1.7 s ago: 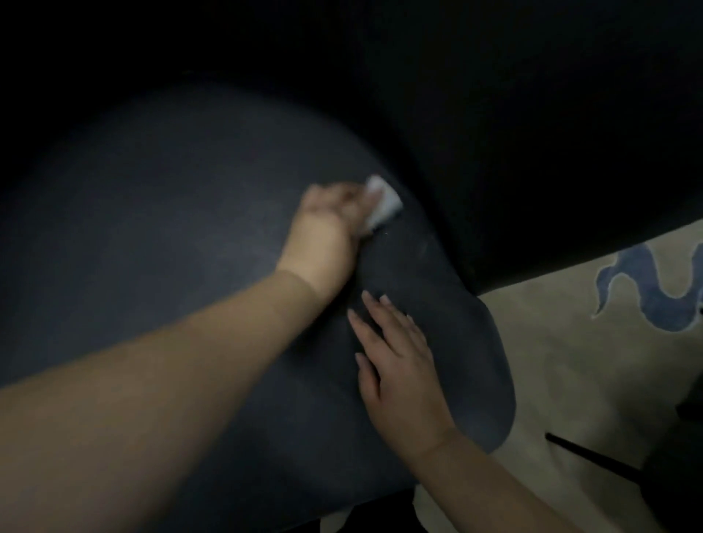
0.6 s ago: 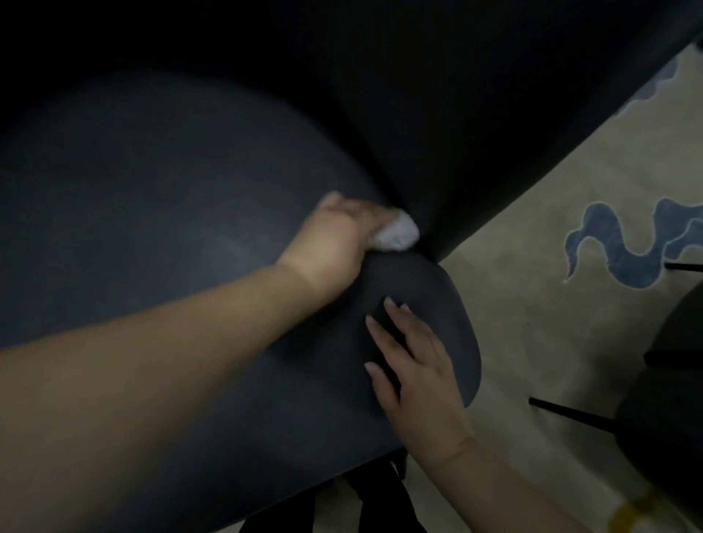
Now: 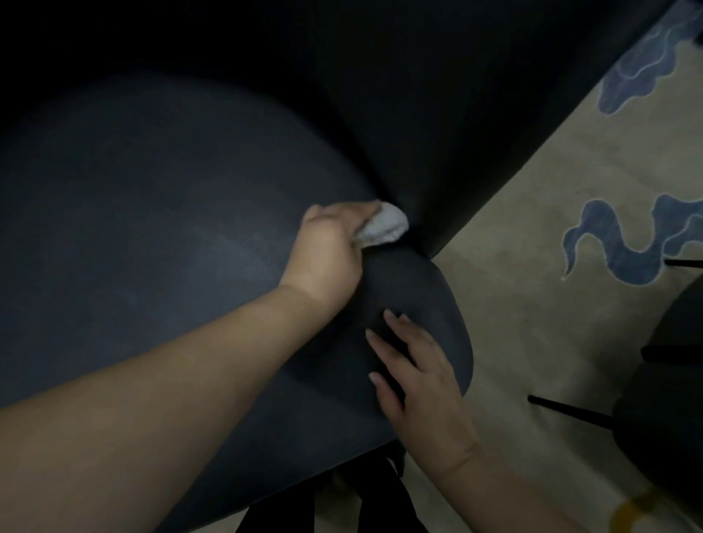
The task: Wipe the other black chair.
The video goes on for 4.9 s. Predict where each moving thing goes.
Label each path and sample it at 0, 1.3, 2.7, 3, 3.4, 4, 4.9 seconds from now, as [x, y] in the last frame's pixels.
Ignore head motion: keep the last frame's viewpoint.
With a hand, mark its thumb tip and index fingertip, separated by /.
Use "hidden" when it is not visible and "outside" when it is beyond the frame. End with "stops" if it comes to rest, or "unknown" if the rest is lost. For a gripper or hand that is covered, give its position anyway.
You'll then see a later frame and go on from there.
small light gray cloth: [383, 224] [345, 261] [35, 193] [197, 201] [120, 137] [91, 65] [145, 54]
left hand: [351, 233]/[375, 198] [346, 280]/[346, 244] [41, 211]/[22, 183] [186, 226]/[178, 184] [115, 163]/[107, 126] [74, 72]/[69, 43] [142, 63]/[130, 31]
right hand: [374, 372]/[371, 331] [450, 322]/[427, 296] [296, 234]/[292, 193] [288, 227]/[286, 191] [207, 201]/[217, 153] [206, 186]/[208, 138] [251, 223]/[244, 193]

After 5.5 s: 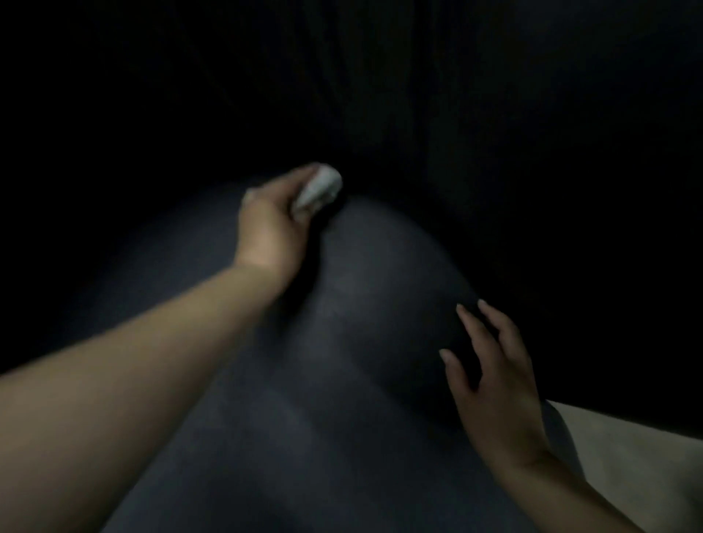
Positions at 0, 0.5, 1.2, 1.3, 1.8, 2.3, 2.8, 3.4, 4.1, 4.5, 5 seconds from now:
small light gray cloth: [319, 189] [421, 335] [357, 250] [354, 245] [327, 326] [333, 469] outside outside hidden hidden hidden
left hand: [310, 202]/[315, 169] [393, 343]/[420, 311] [365, 251]/[361, 219] [359, 248]/[348, 218] [332, 332]/[322, 302] [317, 481]/[318, 442] outside/[326, 515] outside unknown
right hand: [445, 352]/[461, 309] [466, 359]/[477, 317] [459, 372]/[473, 327] [458, 374]/[471, 330] [487, 445]/[489, 396] [459, 464]/[455, 415] [448, 467]/[441, 417] [424, 487]/[411, 439] unknown

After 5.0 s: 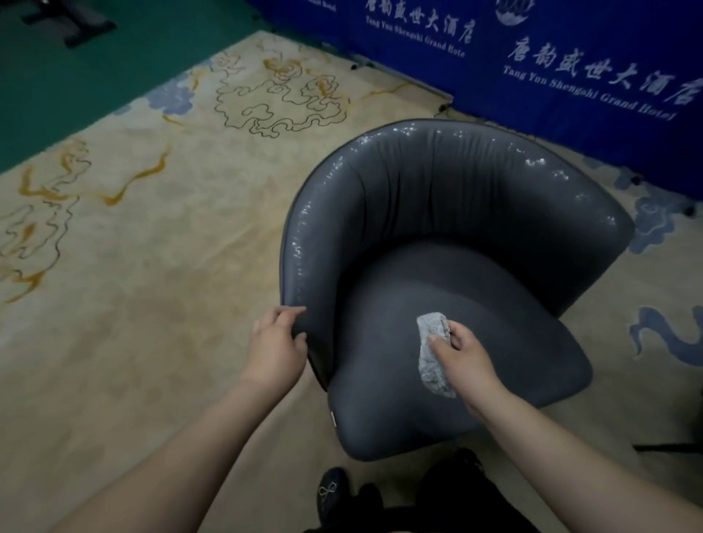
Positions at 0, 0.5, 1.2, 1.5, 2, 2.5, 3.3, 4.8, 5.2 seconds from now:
small light gray cloth: [435, 353] [403, 323] [316, 281] [304, 272] [319, 262] [309, 243] [309, 208] [323, 177] [336, 159]
left hand: [298, 333]/[300, 308] [268, 292]/[255, 266] [290, 266]/[294, 226] [289, 272]/[293, 232] [291, 271]/[294, 229] [288, 269]/[291, 226] [291, 256]/[288, 215] [311, 202]/[323, 175] [311, 205]/[323, 177]
right hand: [432, 336]/[432, 322] [402, 307]/[404, 294] [317, 284]/[325, 261] [303, 278]/[311, 256] [315, 263]/[327, 247] [306, 251]/[309, 229] [310, 216]/[308, 198] [329, 188]/[326, 169] [338, 167]/[337, 153]

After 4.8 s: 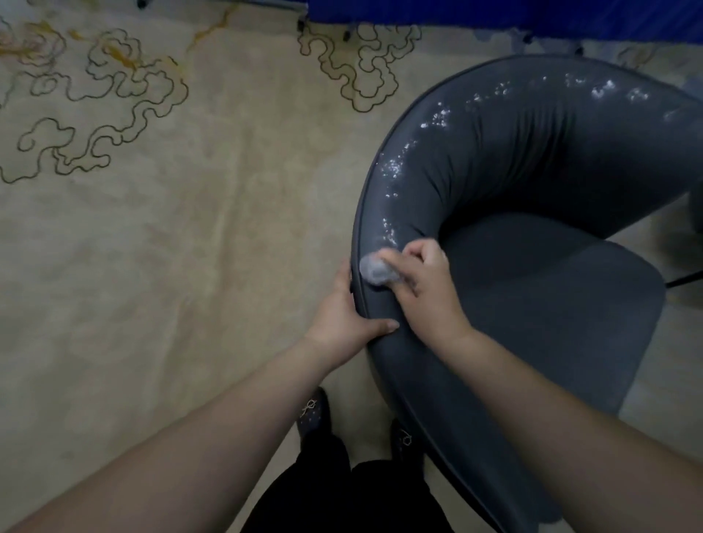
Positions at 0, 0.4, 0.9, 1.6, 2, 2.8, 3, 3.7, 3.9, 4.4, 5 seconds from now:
small light gray cloth: [379, 269] [374, 225] [374, 227] [389, 171] [397, 175] [376, 174] [383, 132] [385, 161] [384, 194] [388, 163] [377, 159]
left hand: [398, 327]/[364, 261] [393, 326]/[359, 259] [385, 310]/[365, 259] [367, 213]/[358, 193] [371, 210]/[358, 193] [367, 212]/[357, 194] [367, 214]/[357, 196] [367, 208]/[357, 196] [364, 215]/[356, 200] stops
right hand: [400, 281]/[377, 254] [388, 238]/[372, 215] [394, 241]/[373, 214] [397, 181]/[384, 153] [403, 185]/[392, 153] [381, 178]/[363, 167] [393, 134]/[378, 124] [396, 162]/[377, 149] [397, 192]/[375, 187] [400, 169]/[380, 152] [387, 164]/[372, 146]

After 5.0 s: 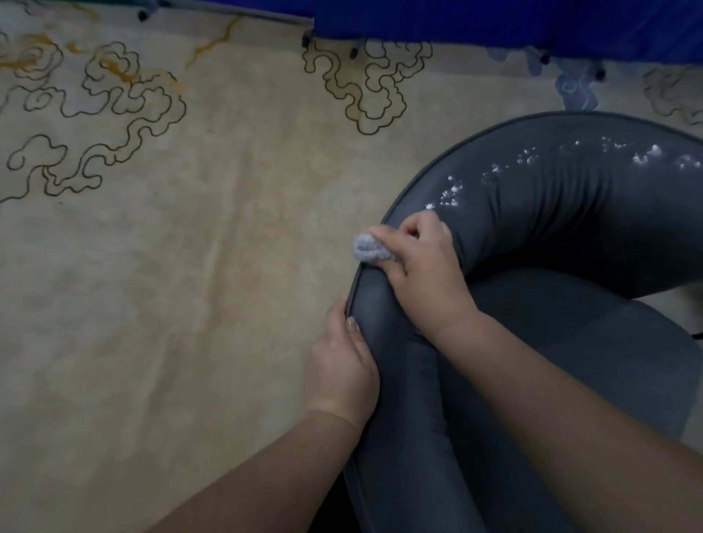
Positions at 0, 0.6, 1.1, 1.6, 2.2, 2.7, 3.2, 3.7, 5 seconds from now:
small light gray cloth: [372, 248] [387, 298] [479, 217] [460, 200] [462, 181] [424, 222] [421, 273] [438, 284] [479, 262]
left hand: [350, 318]/[345, 295] [349, 317]/[345, 294] [371, 228]/[380, 224] [404, 173]/[410, 196] [404, 175]/[411, 192] [399, 196]/[405, 221] [404, 204]/[402, 218] [421, 197]/[410, 207] [518, 109]/[503, 133]
right hand: [384, 254]/[367, 233] [395, 310]/[389, 272] [467, 225]/[496, 195] [458, 204]/[474, 177] [460, 190]/[476, 161] [427, 229]/[430, 203] [422, 284]/[429, 243] [437, 292]/[448, 267] [471, 260]/[489, 255]

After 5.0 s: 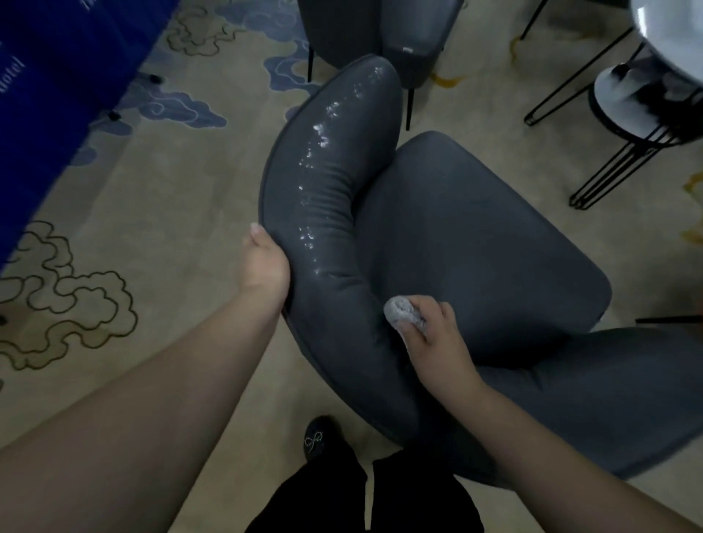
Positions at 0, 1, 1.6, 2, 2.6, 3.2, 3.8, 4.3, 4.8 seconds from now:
small light gray cloth: [403, 313] [302, 190] [322, 279] [325, 281] [372, 273] [351, 277] [351, 274] [354, 258] [319, 226]
left hand: [250, 228]/[259, 238] [252, 233]/[270, 243] [249, 236]/[268, 250] [250, 234]/[269, 249] [250, 235]/[268, 250] [247, 235]/[265, 253] [253, 232]/[267, 247] [254, 206]/[262, 194] [283, 170]/[290, 135]
right hand: [399, 320]/[398, 303] [304, 199]/[294, 171] [333, 284]/[310, 257] [336, 286]/[313, 260] [374, 279]/[359, 256] [348, 289]/[338, 260] [347, 284]/[336, 258] [346, 260]/[354, 244] [316, 233]/[325, 207]

